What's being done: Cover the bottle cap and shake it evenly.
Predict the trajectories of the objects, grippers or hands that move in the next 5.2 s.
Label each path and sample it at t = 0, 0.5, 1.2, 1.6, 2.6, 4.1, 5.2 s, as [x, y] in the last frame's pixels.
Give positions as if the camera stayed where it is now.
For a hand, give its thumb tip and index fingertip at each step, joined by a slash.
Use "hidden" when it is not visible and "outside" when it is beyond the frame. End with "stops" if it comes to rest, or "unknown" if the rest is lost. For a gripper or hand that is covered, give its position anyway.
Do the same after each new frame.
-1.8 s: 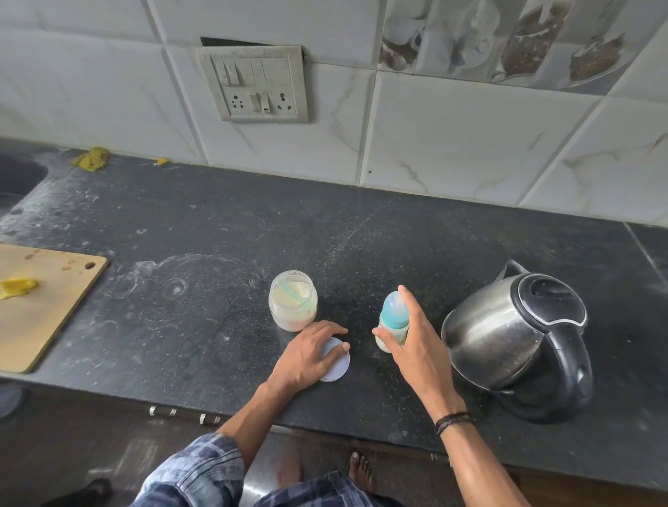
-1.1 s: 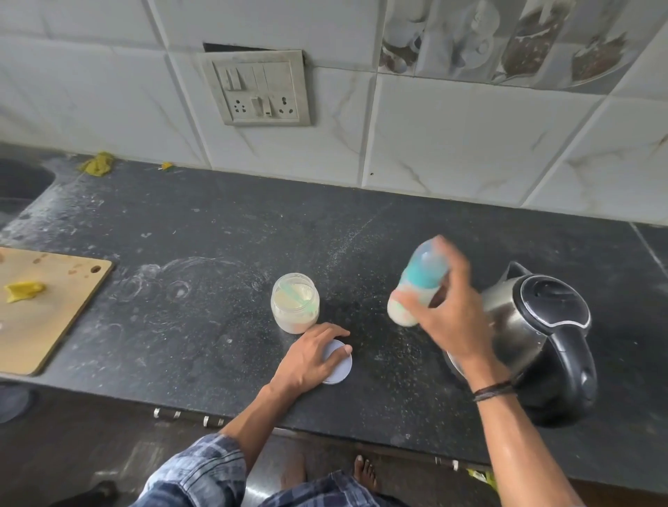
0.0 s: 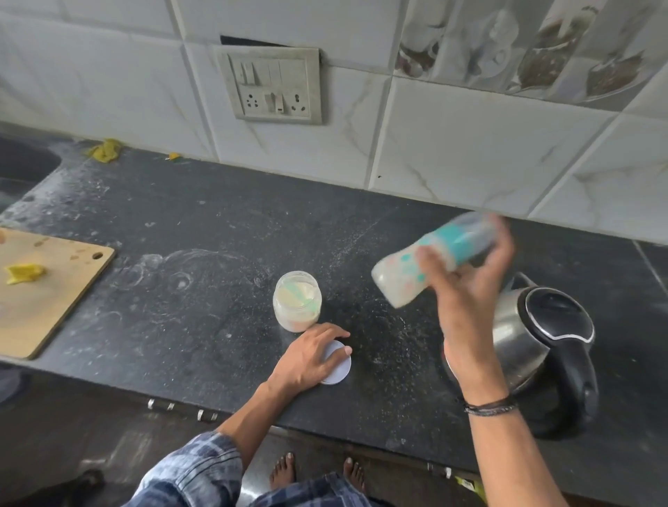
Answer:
baby bottle with teal collar and clear cap: [434, 258] [498, 251] [434, 277] [450, 266] [447, 266] [427, 272] [471, 261]
right hand: [425, 249]/[489, 220] [466, 242]/[560, 227] [420, 268]/[479, 233] [433, 263]/[502, 216] [433, 256]/[504, 219] [408, 266]/[474, 216] [452, 252]/[528, 232]

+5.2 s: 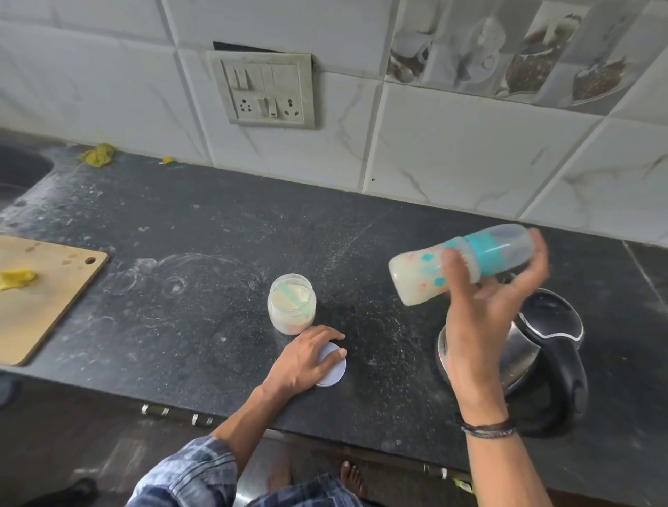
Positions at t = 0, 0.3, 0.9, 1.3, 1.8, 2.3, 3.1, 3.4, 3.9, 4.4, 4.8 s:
baby bottle with teal collar and clear cap: [460, 262] [464, 268] [468, 263] [434, 273] [461, 269] [406, 288] [472, 268] [476, 267] [405, 288] [450, 265] [416, 278]
right hand: [441, 253]/[515, 233] [450, 252]/[521, 241] [447, 254]/[520, 237] [418, 265]/[485, 234] [440, 257]/[518, 239] [392, 277]/[447, 240] [446, 259]/[531, 245] [447, 258]/[532, 243] [391, 278]/[450, 236] [432, 255]/[501, 234] [405, 264]/[471, 227]

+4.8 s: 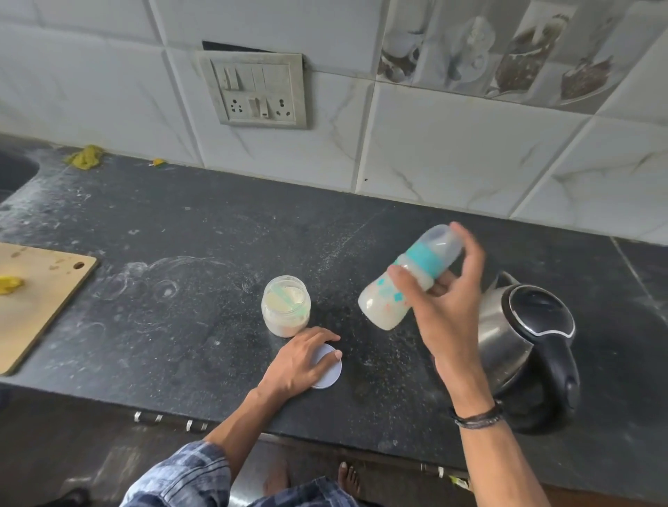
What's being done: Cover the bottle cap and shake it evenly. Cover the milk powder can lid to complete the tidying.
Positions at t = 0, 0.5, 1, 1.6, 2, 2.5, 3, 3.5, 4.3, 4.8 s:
baby bottle with teal collar and clear cap: [411, 277] [466, 268] [423, 281] [399, 283] [380, 304] [381, 318] stops
left hand: [339, 350]/[338, 338] [340, 348]/[338, 337] [339, 350]/[338, 338] [338, 349]/[337, 338] [341, 348]/[338, 339] [342, 347]/[339, 338] [341, 348]/[338, 338] [349, 384]/[337, 335] [335, 387]/[334, 336] [333, 379]/[325, 326]
right hand: [400, 264]/[465, 225] [446, 258]/[521, 243] [408, 271]/[472, 233] [384, 274]/[444, 232] [358, 312]/[397, 258] [363, 328]/[397, 281] [373, 352]/[407, 324] [362, 383]/[371, 360] [344, 368]/[346, 358] [331, 354]/[328, 332]

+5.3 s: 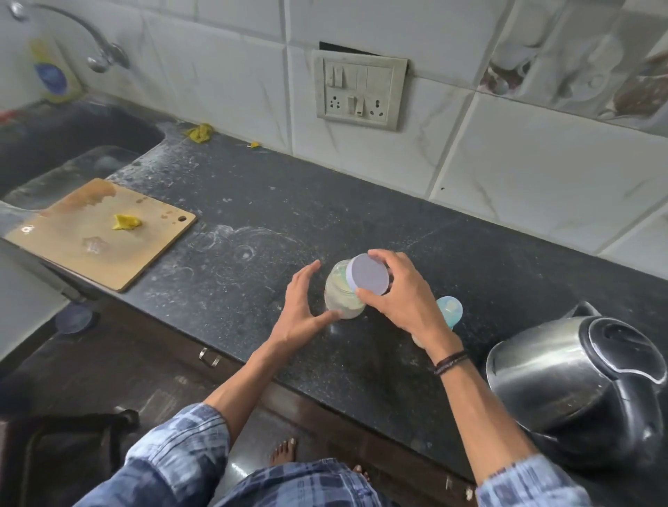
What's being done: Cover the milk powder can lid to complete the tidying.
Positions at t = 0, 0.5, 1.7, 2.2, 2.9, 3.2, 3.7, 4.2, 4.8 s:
round pale lavender jar lid: [368, 275] [349, 274] stops
left hand: [344, 311]/[320, 265] [353, 302]/[338, 264] stops
right hand: [358, 291]/[371, 252] [343, 289]/[345, 245] [341, 278]/[356, 246] [339, 288]/[348, 250] [338, 284]/[349, 249] [336, 289]/[345, 252] [328, 275]/[352, 246] [330, 287]/[343, 253] [338, 294]/[350, 259]

